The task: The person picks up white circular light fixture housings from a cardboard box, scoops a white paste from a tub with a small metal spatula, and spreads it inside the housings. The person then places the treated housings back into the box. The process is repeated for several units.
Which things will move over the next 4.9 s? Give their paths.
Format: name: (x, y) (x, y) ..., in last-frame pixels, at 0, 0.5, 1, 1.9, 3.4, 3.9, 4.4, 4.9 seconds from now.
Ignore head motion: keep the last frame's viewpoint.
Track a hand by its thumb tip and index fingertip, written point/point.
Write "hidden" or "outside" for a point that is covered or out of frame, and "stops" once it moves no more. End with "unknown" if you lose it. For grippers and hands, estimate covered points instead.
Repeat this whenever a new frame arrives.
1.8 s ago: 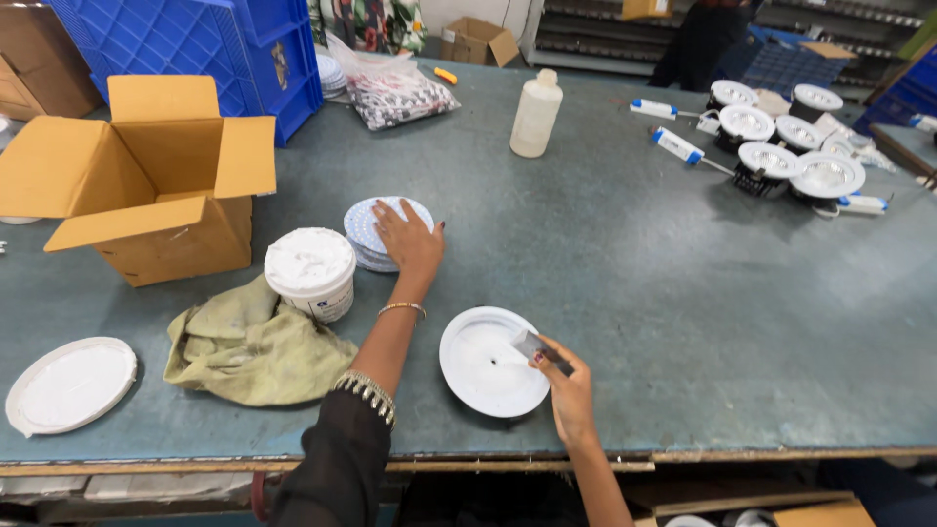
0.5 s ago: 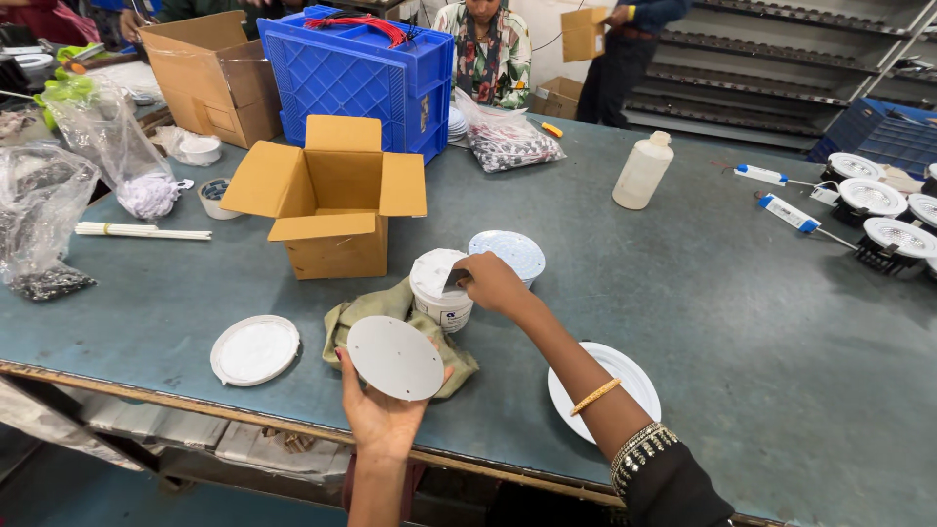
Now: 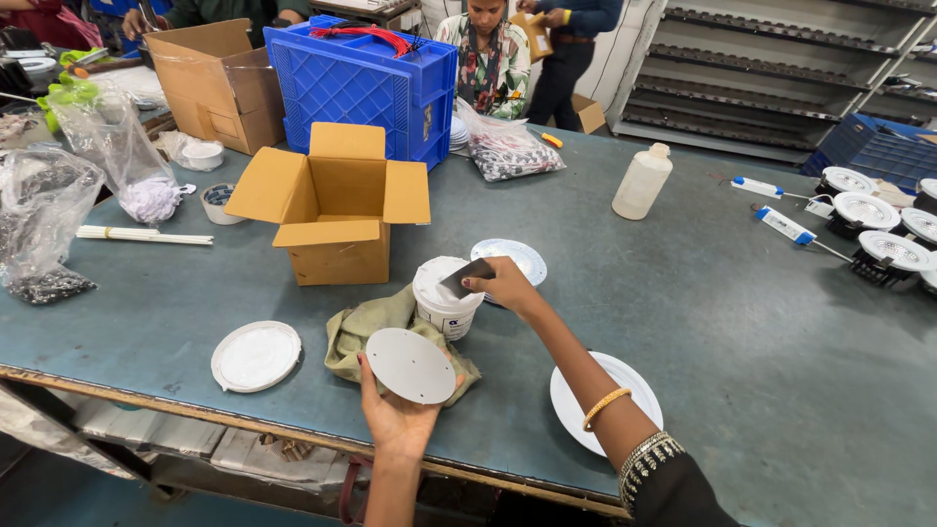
small metal spatula: (467, 278) (496, 270) (512, 303) (548, 375) (554, 417) (569, 437) (557, 412) (552, 390)
round LED circuit plate: (410, 366) (438, 357) (467, 367) (515, 397) (526, 395) (540, 392) (528, 397) (533, 404)
left hand: (357, 359)/(405, 338) (387, 352)/(436, 325) (422, 364)/(464, 337) (495, 413)/(509, 364) (503, 380)/(522, 365) (547, 409)/(530, 357) (503, 390)/(520, 363) (503, 393)/(527, 374)
right hand: (466, 284)/(464, 277) (494, 270)/(493, 261) (497, 365)/(490, 337) (546, 370)/(536, 382) (547, 420)/(543, 398) (556, 428)/(549, 426) (546, 411)/(544, 397) (551, 397)/(542, 370)

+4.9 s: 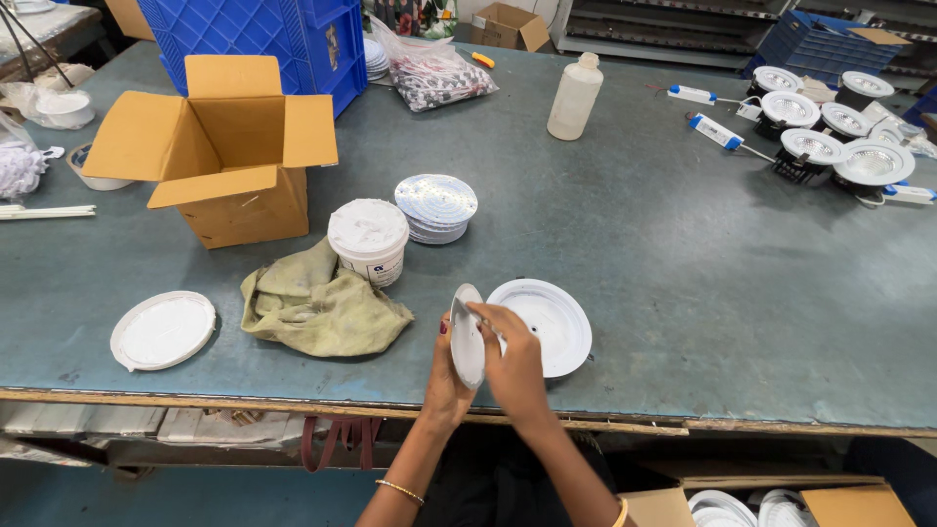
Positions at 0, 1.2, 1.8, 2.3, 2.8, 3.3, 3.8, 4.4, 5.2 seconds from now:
small metal spatula: (482, 319) (631, 337) (687, 360) (663, 361) (654, 352) (665, 355) outside outside outside
round LED circuit plate: (467, 335) (480, 307) (515, 332) (616, 294) (863, 282) stops
white round light housing: (539, 328) (539, 328) (518, 331) (620, 291) (864, 281) stops
left hand: (440, 329)/(465, 307) (467, 297)/(490, 272) (488, 321)/(468, 294) (604, 278)/(597, 269) (864, 438)/(919, 449) outside outside outside outside
right hand: (481, 327)/(471, 301) (640, 353)/(639, 331) (684, 369)/(692, 355) (669, 371)/(668, 359) (653, 375)/(657, 364) (671, 372)/(674, 355) outside outside outside

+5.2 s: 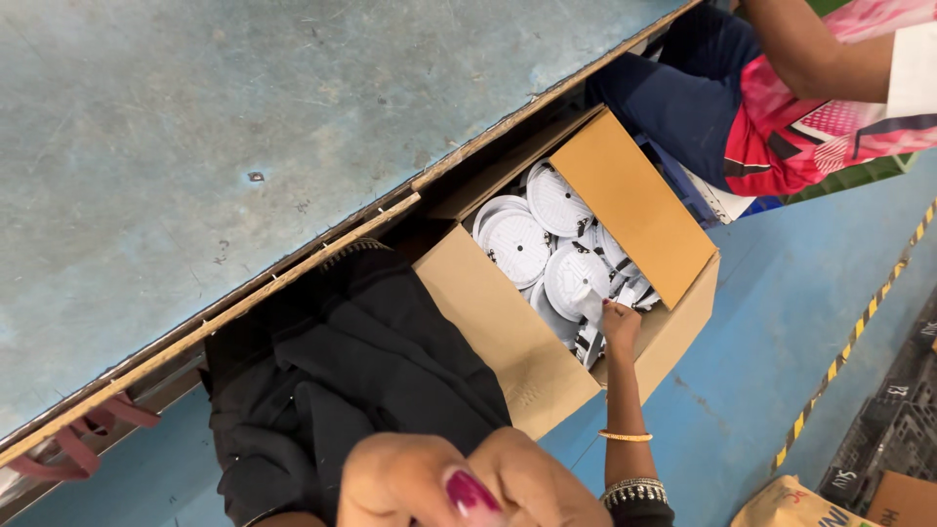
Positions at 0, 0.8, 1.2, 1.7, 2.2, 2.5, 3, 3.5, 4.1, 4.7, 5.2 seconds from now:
small metal spatula: (591, 306) (635, 238) (385, 76) outside (314, 88) (312, 101) (303, 107) (300, 108) (301, 104) (300, 111) (291, 117)
white round light housing: (606, 319) (603, 244) (198, 176) outside outside outside outside outside (4, 201) (5, 215) (35, 213)
left hand: (478, 515)/(495, 490) (400, 314)/(409, 193) (226, 138)/(240, 72) outside/(6, 134) outside/(3, 159) outside outside outside/(33, 153) (24, 208)/(82, 156) outside/(79, 150) (1, 197)/(88, 156)
right hand: (606, 298)/(604, 303) (646, 221)/(645, 230) (389, 27)/(375, 21) (1, 67)/outside (331, 76)/(321, 77) (327, 85)/(318, 87) (319, 89)/(311, 94) (316, 90)/(307, 95) (327, 95)/(316, 91) (325, 97)/(311, 97) (317, 103)/(304, 110)

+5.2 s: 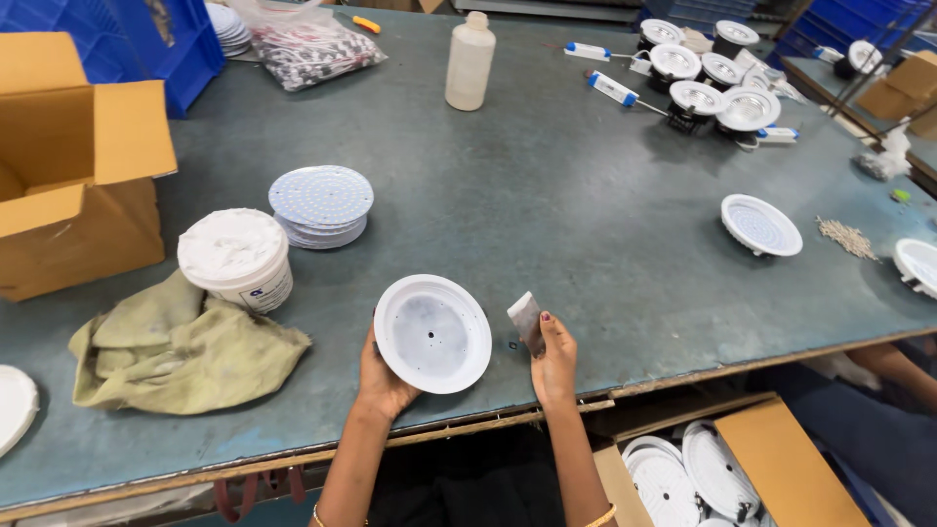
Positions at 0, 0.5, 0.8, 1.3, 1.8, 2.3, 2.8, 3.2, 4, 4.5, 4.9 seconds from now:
small metal spatula: (527, 321) (530, 321) (530, 320) (532, 319) (523, 272) (524, 285) (538, 299) stops
white round light housing: (432, 334) (435, 331) (437, 331) (440, 331) (464, 343) (462, 336) (470, 325) stops
left hand: (377, 312)/(420, 305) (380, 308)/(426, 301) (380, 306)/(428, 299) (381, 306)/(432, 299) (400, 303)/(452, 308) (394, 305)/(447, 306) (407, 303)/(447, 300) (428, 328)/(419, 293) (416, 322)/(422, 294) (418, 339)/(421, 295) (429, 356)/(416, 297)
right hand: (549, 319)/(537, 320) (551, 316)/(538, 316) (552, 315)/(540, 316) (552, 314)/(541, 314) (527, 277)/(524, 274) (531, 291)/(525, 290) (544, 304)/(539, 301) (547, 309)/(542, 305) stops

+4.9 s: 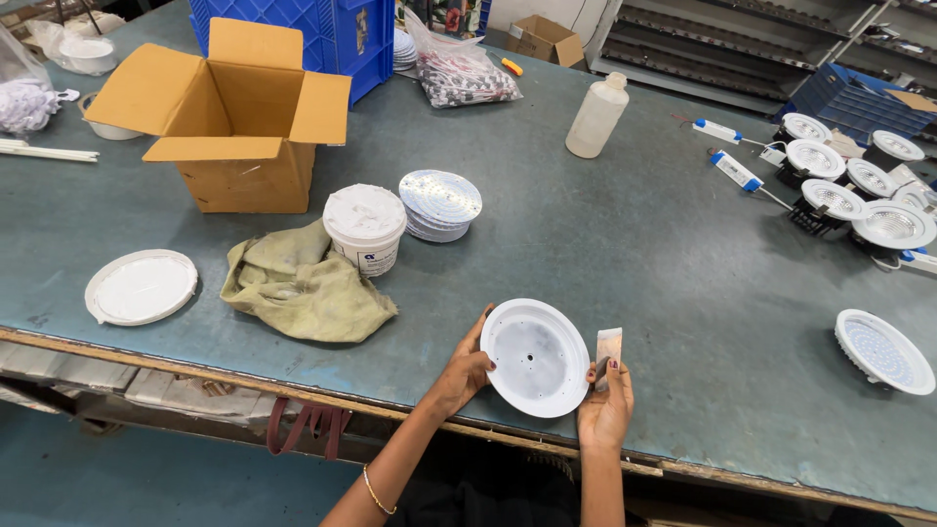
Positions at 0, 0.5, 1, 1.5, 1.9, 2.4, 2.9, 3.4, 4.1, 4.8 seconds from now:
small metal spatula: (608, 356) (611, 359) (625, 366) (624, 373) (628, 374) (628, 375) (625, 374) (625, 374) (634, 373) (632, 374)
left hand: (489, 365)/(491, 310) (489, 347)/(492, 310) (477, 374)/(496, 311) (479, 372)/(498, 306) (481, 376)/(498, 307) (479, 360)/(504, 303) (487, 331)/(498, 312) (483, 349)/(498, 314) (481, 374)/(498, 321) (489, 376)/(500, 323)
right hand: (614, 365)/(609, 364) (618, 370)/(614, 366) (628, 379)/(625, 374) (628, 384)/(625, 377) (632, 385)/(626, 378) (633, 384)/(626, 381) stops

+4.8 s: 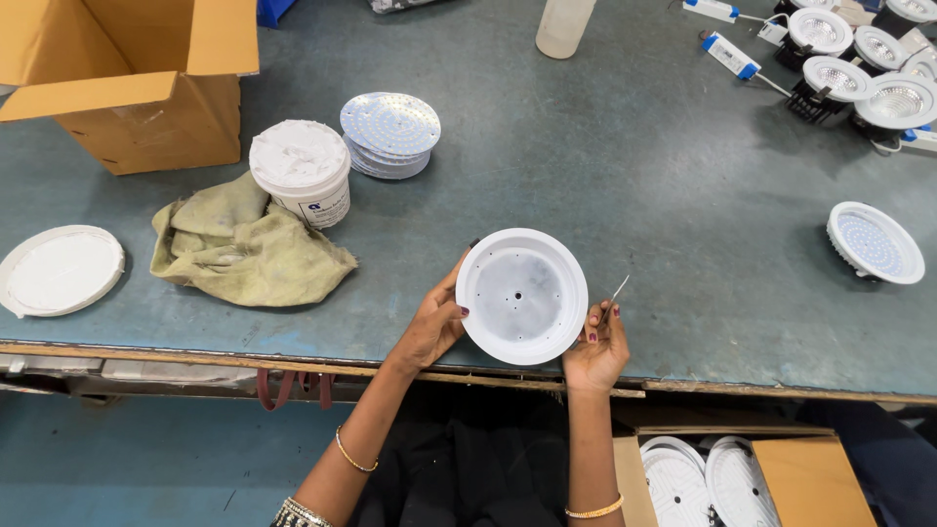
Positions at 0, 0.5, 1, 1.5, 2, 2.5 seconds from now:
small metal spatula: (615, 296) (585, 292) (556, 305) (545, 305) (575, 299) (577, 299)
white round light housing: (521, 296) (508, 289) (484, 296) (477, 299) (503, 299) (506, 300)
left hand: (465, 315)/(474, 258) (452, 268)/(463, 250) (432, 289)/(448, 265) (431, 275)/(446, 259) (444, 284)/(458, 259) (444, 284)/(460, 259)
right hand: (617, 310)/(606, 309) (599, 304)/(593, 300) (567, 312)/(569, 307) (558, 310)/(559, 304) (590, 303)/(583, 302) (592, 302)/(585, 300)

